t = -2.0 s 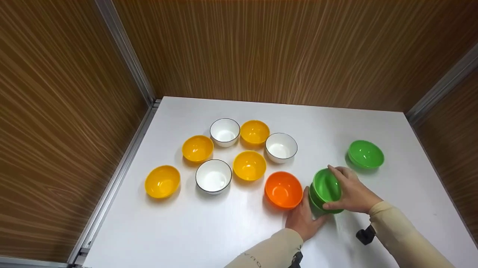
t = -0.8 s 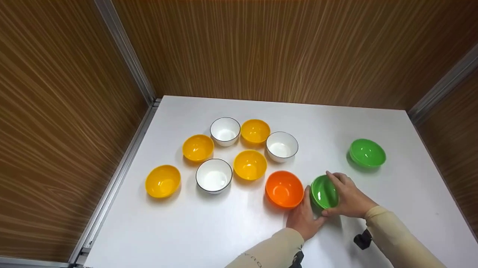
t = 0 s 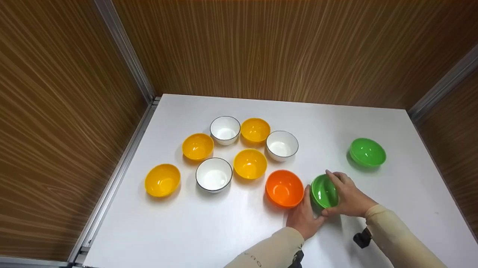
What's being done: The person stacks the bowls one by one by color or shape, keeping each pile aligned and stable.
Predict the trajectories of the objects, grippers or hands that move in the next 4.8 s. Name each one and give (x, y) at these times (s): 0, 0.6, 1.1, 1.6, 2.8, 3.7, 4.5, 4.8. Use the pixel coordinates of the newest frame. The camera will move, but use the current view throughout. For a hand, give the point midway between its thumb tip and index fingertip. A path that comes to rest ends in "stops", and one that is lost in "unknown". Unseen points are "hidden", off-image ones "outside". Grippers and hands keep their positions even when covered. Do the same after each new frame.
right hand: (327, 189) (328, 184) (341, 167) (368, 161) (372, 163) (369, 168) (369, 156) (367, 154)

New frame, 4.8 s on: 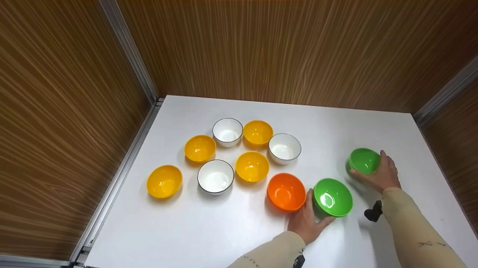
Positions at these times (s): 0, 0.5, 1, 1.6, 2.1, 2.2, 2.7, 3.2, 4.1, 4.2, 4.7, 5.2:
green plastic bowl: (365, 162) (365, 162) (365, 163) (355, 158) (341, 166) (341, 168) (336, 180) (335, 188) (335, 193) stops
right hand: (371, 159) (370, 159) (371, 160) (361, 156) (346, 164) (345, 167) (340, 179) (339, 187) (340, 192) stops

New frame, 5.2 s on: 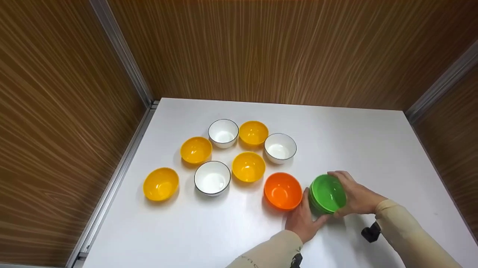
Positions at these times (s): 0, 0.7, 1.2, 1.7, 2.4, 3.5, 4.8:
left hand: (322, 198) (321, 200) (322, 205) (321, 219) (291, 208) (210, 178) unknown
right hand: (334, 193) (334, 192) (332, 190) (333, 178) (325, 172) (305, 143) unknown

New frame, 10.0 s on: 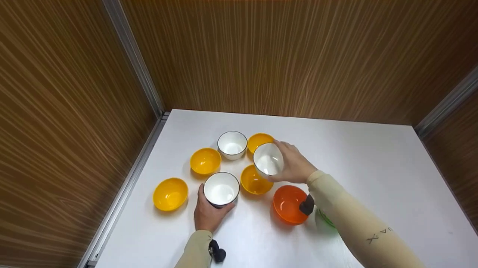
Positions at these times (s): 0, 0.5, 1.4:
white bowl with dark rim: (269, 160) (250, 168) hidden
right hand: (272, 157) (254, 166) unknown

